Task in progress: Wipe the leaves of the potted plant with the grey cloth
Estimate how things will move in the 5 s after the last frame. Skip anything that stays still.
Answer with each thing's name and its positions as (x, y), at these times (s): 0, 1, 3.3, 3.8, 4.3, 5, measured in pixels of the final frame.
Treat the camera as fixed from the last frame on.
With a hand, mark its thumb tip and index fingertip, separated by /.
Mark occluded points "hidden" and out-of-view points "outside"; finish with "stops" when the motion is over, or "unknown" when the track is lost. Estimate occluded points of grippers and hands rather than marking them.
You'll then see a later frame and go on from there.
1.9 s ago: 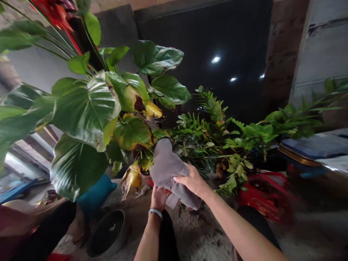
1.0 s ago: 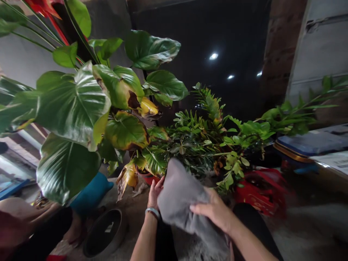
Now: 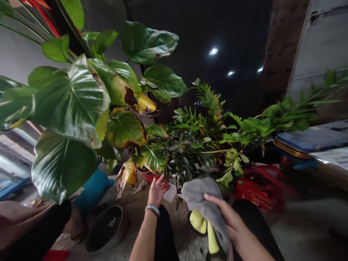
grey cloth with yellow underside: (206, 209) (182, 214) (167, 180) (177, 179) (195, 181) (210, 151)
right hand: (202, 195)/(200, 194) (180, 203)/(180, 204) (170, 191)/(168, 181) (180, 191)/(178, 181) (195, 187)/(195, 179) (209, 154)/(210, 153)

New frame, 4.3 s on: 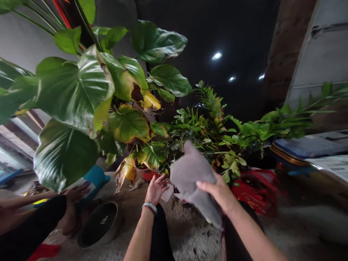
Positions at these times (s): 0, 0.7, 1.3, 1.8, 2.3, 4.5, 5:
grey cloth with yellow underside: (195, 180) (210, 152) (210, 154) (210, 158) (175, 174) (165, 167) (166, 170)
right hand: (195, 185)/(195, 178) (210, 155)/(210, 154) (210, 157)/(211, 155) (208, 160)/(209, 158) (174, 181)/(174, 174) (164, 177)/(165, 170) (166, 179)/(167, 172)

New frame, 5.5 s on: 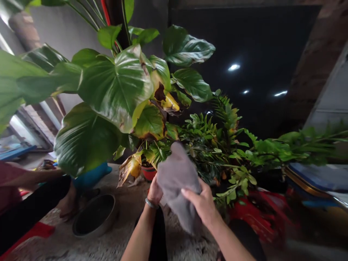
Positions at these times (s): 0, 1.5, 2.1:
grey cloth with yellow underside: (179, 183) (208, 215) (211, 216)
left hand: (159, 171)/(166, 170) (162, 187)/(167, 184) (172, 182)/(171, 180)
right hand: (181, 191)/(181, 181) (210, 201)/(209, 205) (212, 203)/(210, 209)

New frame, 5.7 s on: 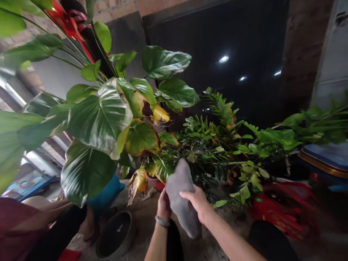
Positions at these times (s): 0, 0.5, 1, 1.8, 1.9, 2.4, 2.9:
grey cloth with yellow underside: (182, 196) (190, 184) (214, 168) (224, 225) (226, 185) (229, 202) (217, 217)
left hand: (166, 187)/(169, 185) (169, 186)/(172, 185) (168, 194)/(170, 188) (169, 194)/(172, 188) (169, 194)/(171, 189) (167, 194)/(169, 189) (172, 194)/(174, 189)
right hand: (181, 196)/(180, 190) (190, 190)/(190, 185) (215, 171)/(215, 171) (223, 206)/(222, 210) (227, 182)/(225, 180) (230, 190)/(228, 190) (215, 202)/(214, 205)

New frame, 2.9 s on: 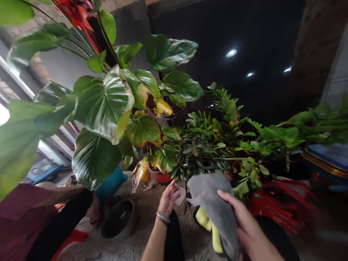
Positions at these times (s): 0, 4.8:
grey cloth with yellow underside: (214, 207) (213, 216)
left hand: (172, 185)/(174, 181) (180, 188)/(179, 181)
right hand: (213, 193)/(212, 196) (213, 202)/(216, 205)

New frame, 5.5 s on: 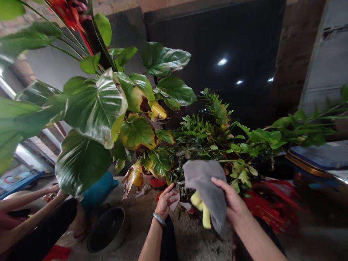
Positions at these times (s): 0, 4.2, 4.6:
grey cloth with yellow underside: (207, 188) (189, 215) (177, 186)
right hand: (207, 180)/(207, 181) (185, 206)/(184, 202) (181, 189)/(179, 187)

